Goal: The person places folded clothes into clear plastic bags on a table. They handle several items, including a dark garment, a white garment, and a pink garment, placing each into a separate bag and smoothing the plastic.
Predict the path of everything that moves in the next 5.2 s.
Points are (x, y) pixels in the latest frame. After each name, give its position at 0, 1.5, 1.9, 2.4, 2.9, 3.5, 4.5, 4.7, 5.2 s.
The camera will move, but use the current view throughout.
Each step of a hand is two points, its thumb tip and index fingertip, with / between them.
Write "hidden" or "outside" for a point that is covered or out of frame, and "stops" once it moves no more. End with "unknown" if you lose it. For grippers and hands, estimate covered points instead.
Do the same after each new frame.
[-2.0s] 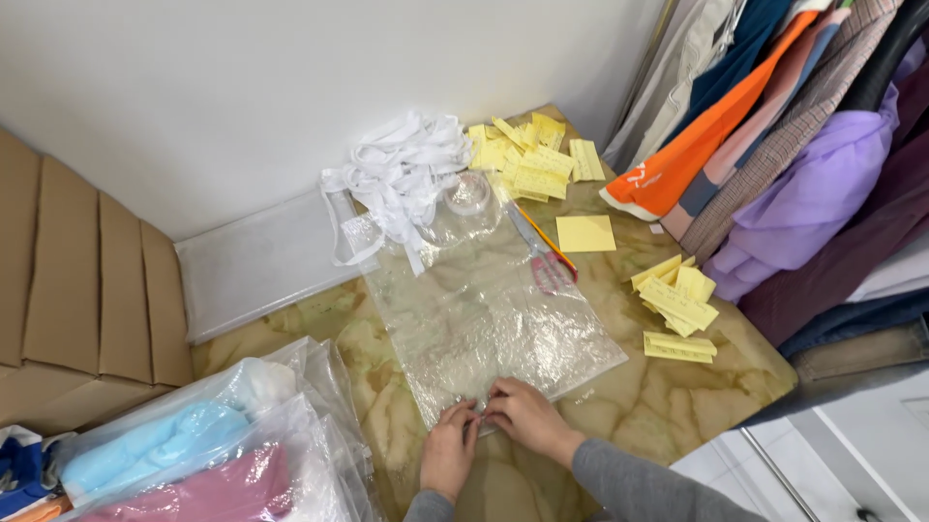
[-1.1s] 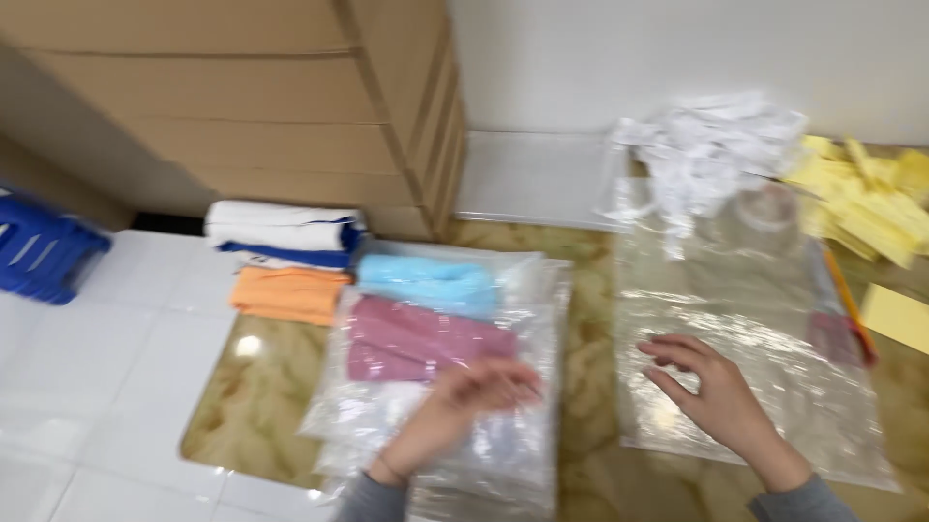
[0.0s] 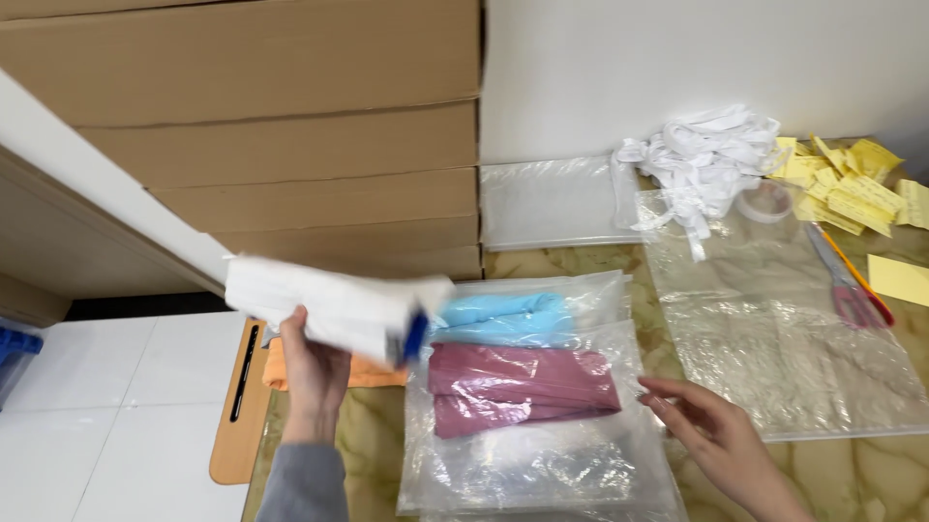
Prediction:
clear plastic bag: (777, 319) (765, 315) (823, 361) (878, 377) (803, 384) (758, 380) (759, 385) (759, 385) (781, 413)
folded white and blue garment: (334, 309) outside (828, 398) (714, 268) (710, 264) (710, 264) (710, 264) (710, 264) (724, 298)
left hand: (304, 309)/(312, 282) (815, 401)/(801, 403) outside outside (812, 479)/(750, 456) (714, 510)/(723, 509) (635, 479)/(650, 419) (655, 426)/(685, 376) (704, 458)/(704, 427)
right hand: (659, 411)/(642, 383) (913, 515)/(875, 492) (879, 379)/(838, 384) (727, 257)/(732, 257) (742, 314)/(719, 304) outside (923, 419)/(905, 383) (887, 393)/(873, 360) (910, 422)/(862, 409)

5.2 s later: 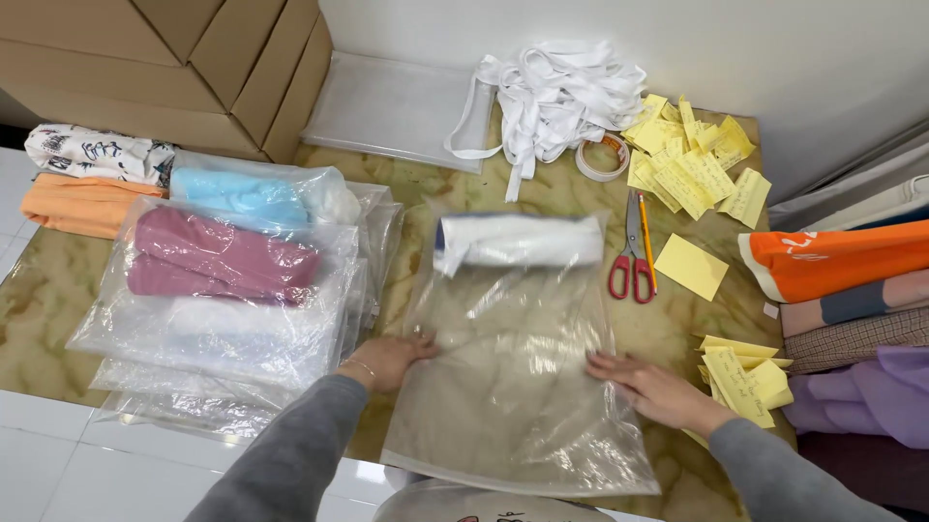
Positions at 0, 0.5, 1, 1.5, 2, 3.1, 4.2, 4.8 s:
clear plastic bag: (515, 355) (524, 372) (518, 369) (517, 371) (519, 369) (527, 250) (506, 381) (504, 376)
folded white and blue garment: (518, 242) (523, 339) (518, 338) (517, 342) (519, 338) (521, 236) (507, 348) (507, 342)
left hand: (420, 375)/(443, 352) (425, 389)/(416, 417) (501, 368)/(492, 321) (502, 377)/(494, 332) (501, 374)/(491, 337) (406, 271)/(396, 271) (492, 408)/(498, 364) (454, 386)/(408, 349)
right hand: (608, 384)/(583, 367) (633, 390)/(644, 416) (529, 361)/(547, 320) (526, 366)/(544, 328) (525, 367)/(542, 327) (674, 245)/(672, 238) (512, 385)/(524, 344) (558, 378)/(591, 335)

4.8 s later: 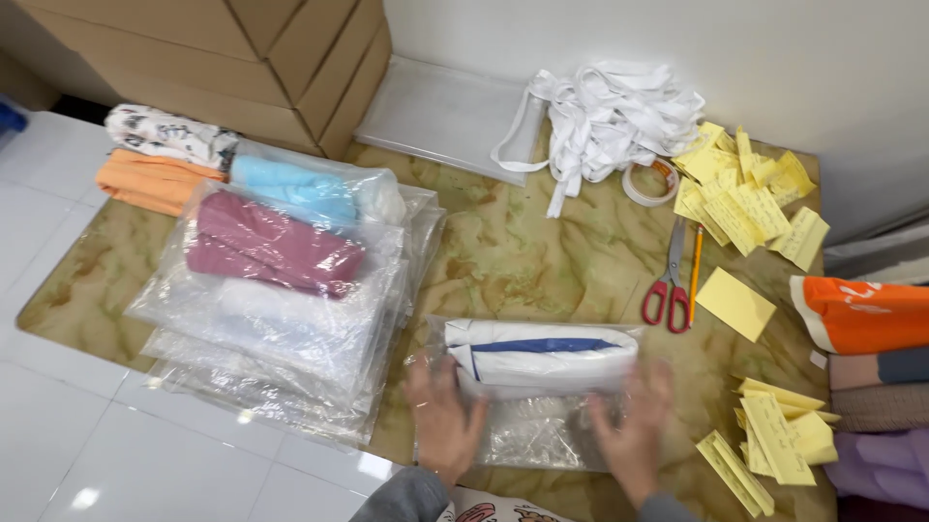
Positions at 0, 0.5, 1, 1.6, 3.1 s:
clear plastic bag: (534, 391) (553, 384) (548, 364) (338, 275) (305, 284)
folded white and blue garment: (540, 358) (557, 352) (562, 336) (349, 235) (311, 260)
left hand: (487, 396)/(445, 353) (476, 362)/(466, 355) (401, 310)/(394, 315) (209, 196)/(181, 171) (481, 283)/(457, 263)
right hand: (593, 401)/(632, 362) (624, 365)/(628, 365) (646, 361)/(648, 370) (346, 253)/(424, 235) (484, 176)/(486, 171)

